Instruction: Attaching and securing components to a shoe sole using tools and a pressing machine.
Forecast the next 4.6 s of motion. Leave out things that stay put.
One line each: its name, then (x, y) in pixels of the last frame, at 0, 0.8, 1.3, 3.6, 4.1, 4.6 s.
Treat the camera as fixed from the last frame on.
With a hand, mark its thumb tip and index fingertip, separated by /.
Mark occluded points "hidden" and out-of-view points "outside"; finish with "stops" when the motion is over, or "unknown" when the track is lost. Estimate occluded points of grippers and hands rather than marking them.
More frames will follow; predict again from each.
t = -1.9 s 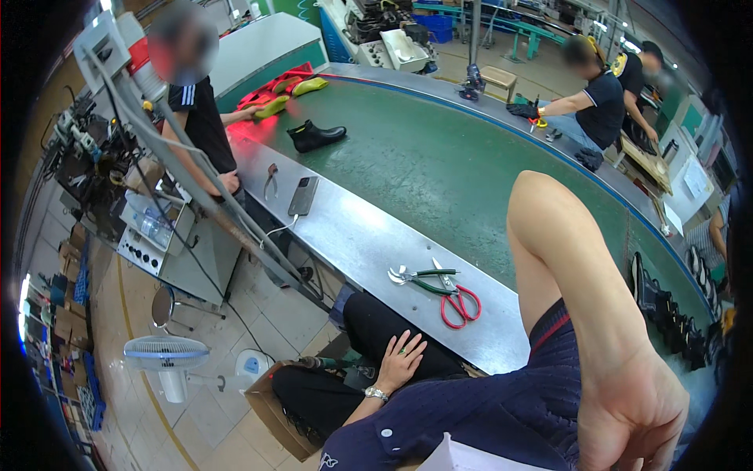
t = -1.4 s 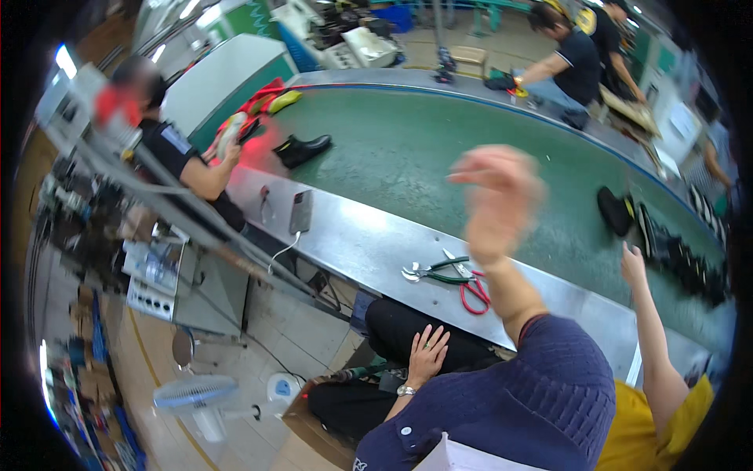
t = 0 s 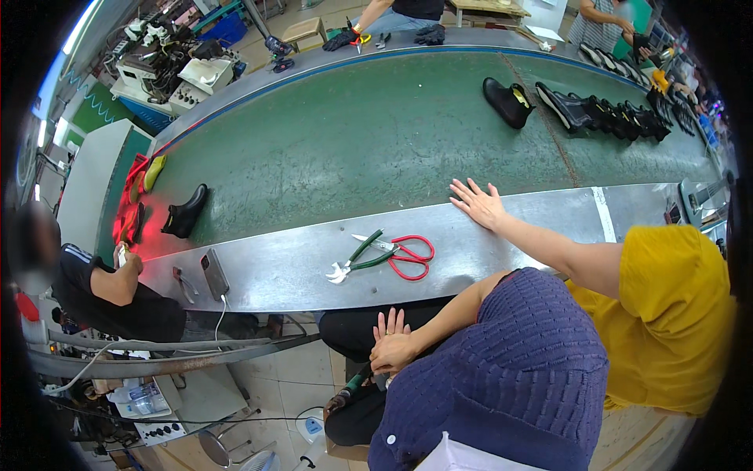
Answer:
right hand: (463, 210)/(455, 189) (382, 375)/(377, 368) (378, 376)/(377, 368) (469, 204)/(469, 207) (412, 339)/(403, 324) (397, 377)/(394, 371)

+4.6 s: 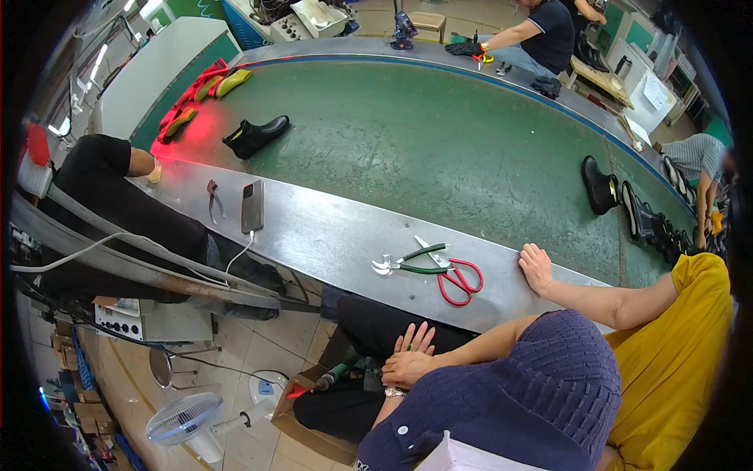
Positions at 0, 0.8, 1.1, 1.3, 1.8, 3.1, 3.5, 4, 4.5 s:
right hand: (394, 387)/(394, 380) (400, 383)/(415, 372) (403, 392)/(409, 385) (403, 391)/(404, 384) (392, 389)/(386, 384) (372, 318)/(361, 309) (380, 303)/(372, 294) (373, 307)/(366, 304) (372, 312)/(360, 308)

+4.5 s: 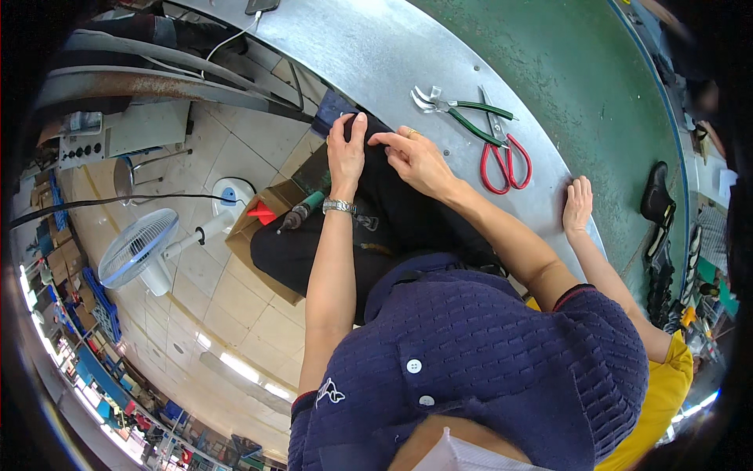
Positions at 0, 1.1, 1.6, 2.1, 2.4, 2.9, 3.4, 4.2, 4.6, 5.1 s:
left hand: (361, 116)/(352, 118) (414, 162)/(406, 136) (371, 152)/(362, 126) (360, 146)/(355, 122) (348, 138)/(342, 124) (349, 204)/(346, 202) (351, 194)/(353, 197) (347, 193)/(348, 198) (341, 192)/(346, 194) (341, 193)/(345, 196)
right hand: (390, 153)/(377, 142) (423, 216)/(408, 220) (623, 468)/outside outside unknown

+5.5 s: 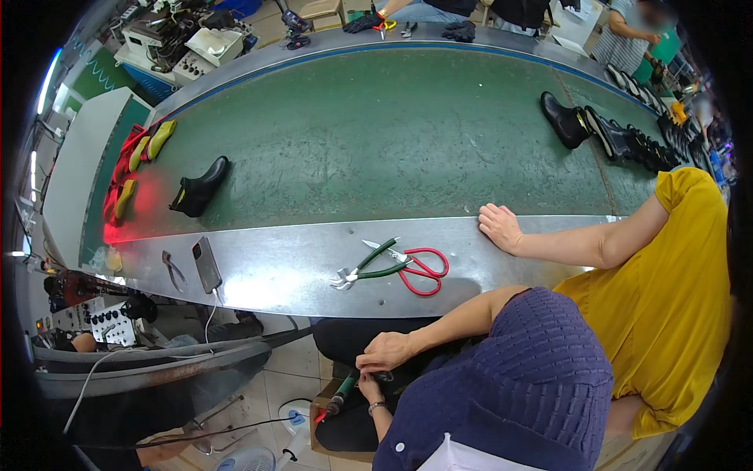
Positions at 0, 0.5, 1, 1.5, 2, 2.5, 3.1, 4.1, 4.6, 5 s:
left hand: (364, 367)/(370, 367) (364, 367)/(370, 367) (364, 366)/(371, 367) (367, 367)/(369, 368) (364, 368)/(367, 367) (360, 367)/(369, 367) (362, 369)/(373, 371) (360, 368)/(366, 371) (356, 326)/(341, 316) (364, 327)/(356, 320)
right hand: (365, 375)/(367, 366) (366, 373)/(367, 366) (366, 373)/(370, 363) (367, 378)/(370, 367) (363, 377)/(368, 367) (351, 363)/(354, 358) (431, 163)/(413, 189) (418, 188)/(397, 188) (330, 307)/(322, 306) (348, 311)/(341, 309)

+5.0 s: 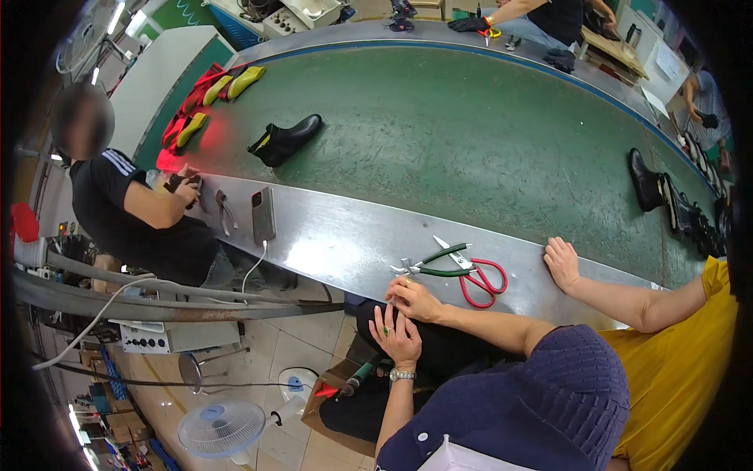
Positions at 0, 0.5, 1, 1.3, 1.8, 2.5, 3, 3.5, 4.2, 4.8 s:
left hand: (406, 319)/(399, 310) (400, 317)/(394, 306) (398, 317)/(391, 306) (398, 316)/(389, 304) (387, 299)/(383, 287) (440, 302)/(443, 288) (443, 303)/(448, 291) (444, 304)/(448, 293) (443, 303)/(447, 291) (450, 316)/(454, 299)
right hand: (394, 299)/(389, 296) (393, 297)/(385, 291) (389, 299)/(382, 291) (385, 296)/(379, 288) (384, 293)/(378, 284) (377, 299)/(372, 293) (383, 298)/(376, 293) (379, 298)/(377, 293) (384, 297)/(377, 291) (394, 299)/(390, 291)

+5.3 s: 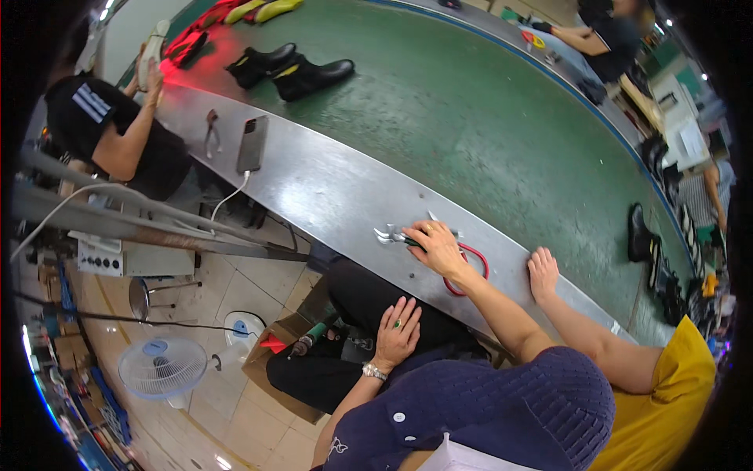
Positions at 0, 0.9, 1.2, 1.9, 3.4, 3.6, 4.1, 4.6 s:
green-handled lasting pliers: (414, 238) (393, 222) (393, 222) (393, 222) (395, 240) (341, 337) (309, 362) (307, 363)
black ankle boot with white underside: (311, 77) (311, 77) (322, 73) (341, 132) (324, 379) (328, 370) stops
left hand: (415, 322)/(419, 305) (304, 280)/(318, 272) (370, 323)/(372, 317) (358, 337)/(349, 322) (298, 381)/(311, 363) (308, 373)/(306, 356) (284, 351)/(278, 338) (277, 352)/(274, 340)
right hand: (412, 252)/(407, 232) (297, 109)/(297, 94) (280, 96)/(286, 74) (323, 83)/(334, 88) (387, 233)/(388, 211) (351, 336)/(330, 298) (316, 359)/(298, 333) (321, 357)/(295, 339)

